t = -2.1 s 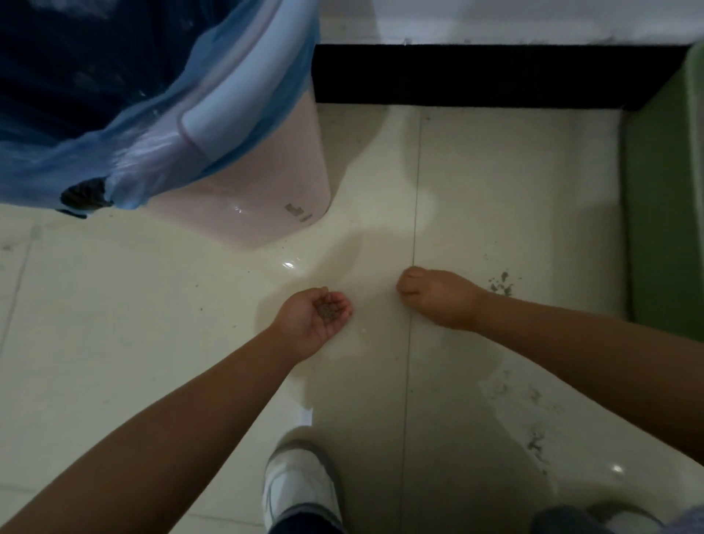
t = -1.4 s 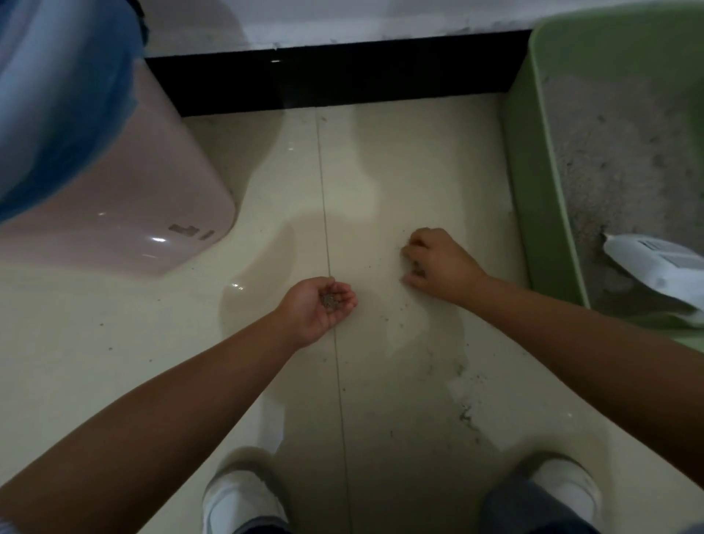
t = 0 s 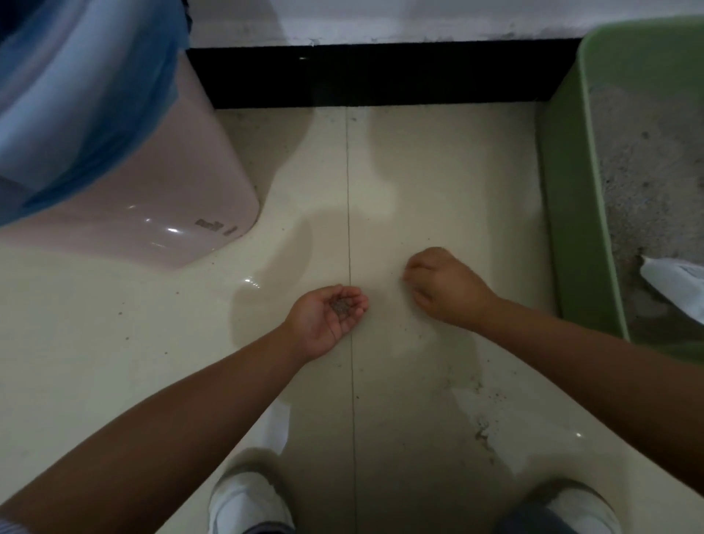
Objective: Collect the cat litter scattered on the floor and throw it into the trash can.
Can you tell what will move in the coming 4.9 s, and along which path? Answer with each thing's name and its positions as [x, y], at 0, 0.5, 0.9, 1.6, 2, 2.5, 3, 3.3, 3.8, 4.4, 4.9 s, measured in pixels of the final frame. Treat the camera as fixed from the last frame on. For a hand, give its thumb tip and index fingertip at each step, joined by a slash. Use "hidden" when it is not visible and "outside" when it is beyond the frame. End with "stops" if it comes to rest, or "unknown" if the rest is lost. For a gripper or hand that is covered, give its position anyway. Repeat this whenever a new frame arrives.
handful of gray cat litter granules: [342, 307] [323, 312] [339, 313] [346, 302] [347, 307] [340, 310] [350, 313] [358, 310] [361, 306] [352, 311] [353, 314]
left hand: [344, 289]/[363, 298] [325, 295]/[343, 305] [343, 294]/[361, 301] [349, 285]/[365, 291] [352, 290]/[368, 297] [347, 293]/[364, 301] [357, 300]/[374, 304] [364, 297]/[382, 301] [364, 294]/[384, 300] [355, 294]/[375, 300] [356, 297]/[377, 303]
right hand: [414, 287]/[417, 295] [435, 316]/[440, 311] [426, 300]/[436, 310] [457, 297]/[447, 291] [413, 287]/[406, 281] [386, 303]/[384, 300] [441, 320]/[446, 288] [459, 323]/[458, 324] [453, 289]/[454, 295] [461, 328]/[454, 310] [474, 348]/[473, 328]

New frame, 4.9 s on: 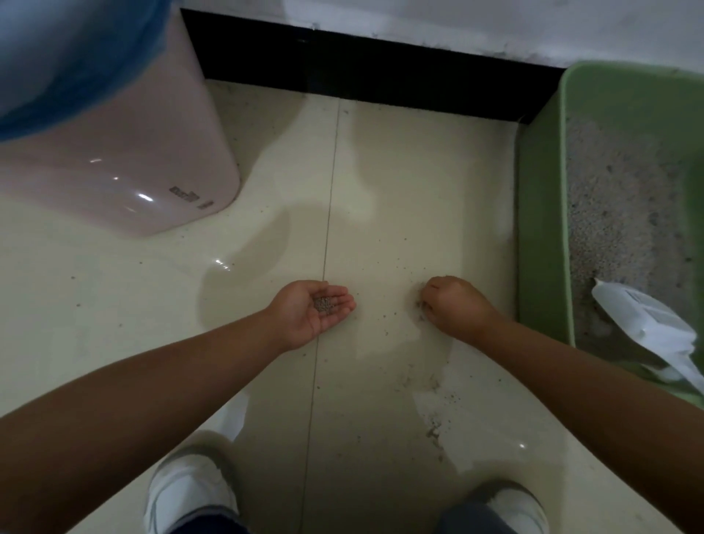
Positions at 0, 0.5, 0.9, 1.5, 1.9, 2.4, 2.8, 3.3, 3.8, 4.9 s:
handful of gray cat litter granules: [323, 304] [336, 310] [280, 294] [329, 306] [323, 300] [328, 294] [332, 302] [343, 310] [345, 311] [337, 315]
left hand: [329, 289]/[349, 296] [342, 293]/[361, 302] [285, 276]/[300, 285] [334, 290]/[354, 301] [329, 283]/[350, 293] [333, 277]/[354, 289] [337, 283]/[359, 296] [352, 294]/[369, 305] [354, 295]/[371, 306] [343, 289]/[362, 307]
right hand: [437, 350]/[438, 330] [408, 272]/[400, 278] [335, 328]/[331, 312] [421, 322]/[439, 315] [356, 290]/[373, 263] [401, 290]/[416, 257] [420, 333]/[431, 310] [421, 343]/[430, 317] [437, 334]/[436, 327] [454, 372]/[449, 353]

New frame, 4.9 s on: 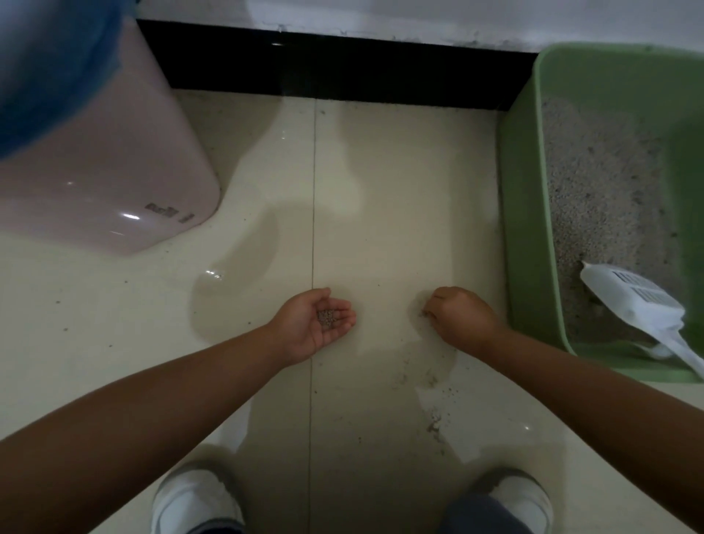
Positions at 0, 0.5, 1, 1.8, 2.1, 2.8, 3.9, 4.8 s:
handful of gray cat litter granules: [328, 318] [338, 329] [319, 326] [323, 326] [323, 325] [334, 311] [323, 323] [312, 322]
left hand: [332, 291]/[352, 309] [338, 301]/[366, 319] [326, 305]/[338, 316] [328, 305]/[347, 317] [331, 304]/[346, 316] [341, 292]/[355, 302] [331, 308]/[347, 317] [318, 304]/[332, 309]
right hand: [449, 365]/[443, 347] [381, 310]/[374, 300] [410, 315]/[411, 315] [449, 334]/[449, 332] [445, 348]/[450, 335] [438, 288]/[439, 295] [462, 368]/[450, 346] [405, 338]/[416, 317]

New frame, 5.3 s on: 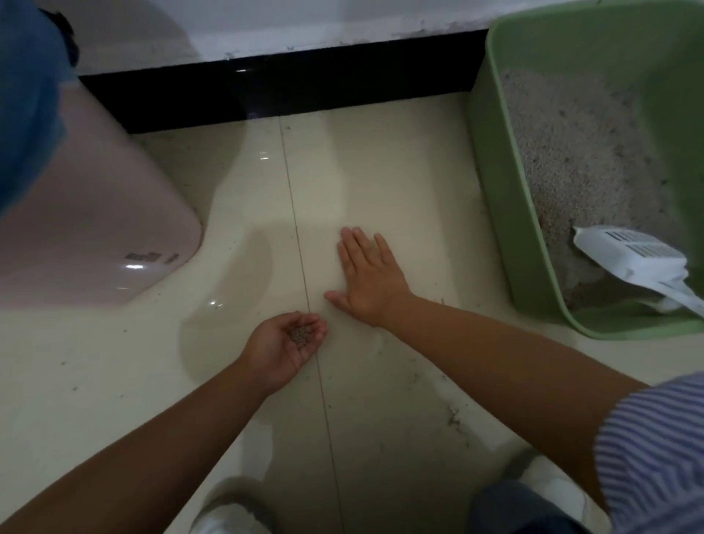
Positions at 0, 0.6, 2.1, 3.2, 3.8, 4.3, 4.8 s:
handful of gray cat litter granules: [299, 335] [306, 329] [332, 332] [337, 331] [340, 333] [336, 339] [330, 342]
left hand: [305, 315]/[324, 320] [308, 308]/[326, 319] [336, 314]/[353, 320] [343, 314]/[358, 320] [344, 314]/[360, 323] [341, 328]/[353, 329] [337, 328]/[350, 333]
right hand: [327, 285]/[339, 230] [360, 373]/[372, 333] [443, 302]/[444, 311] [458, 344]/[454, 333] [435, 285]/[429, 281] [448, 334]/[450, 335] [441, 320]/[455, 333]

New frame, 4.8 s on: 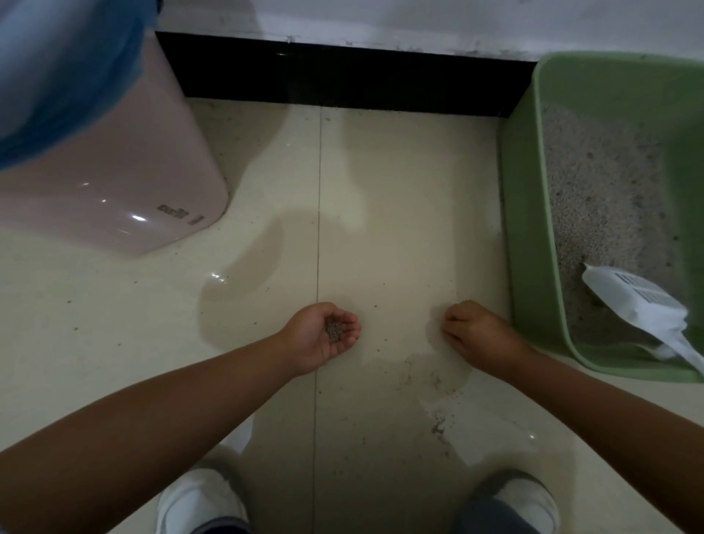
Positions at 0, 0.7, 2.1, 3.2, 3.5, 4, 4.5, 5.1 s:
handful of gray cat litter granules: [334, 329] [339, 327] [337, 338] [326, 332] [322, 321] [316, 326] [311, 326] [323, 283]
left hand: [343, 318]/[356, 324] [346, 311]/[359, 319] [344, 319]/[357, 331] [329, 313]/[343, 322] [327, 304]/[334, 314] [322, 307]/[331, 317] [317, 307]/[325, 317] [320, 257]/[340, 268]
right hand: [443, 330]/[454, 345] [454, 354]/[456, 341] [415, 318]/[411, 322] [372, 280]/[368, 284] [400, 298]/[391, 292] [381, 353]/[390, 356] [422, 395]/[404, 373] [363, 256]/[349, 254]

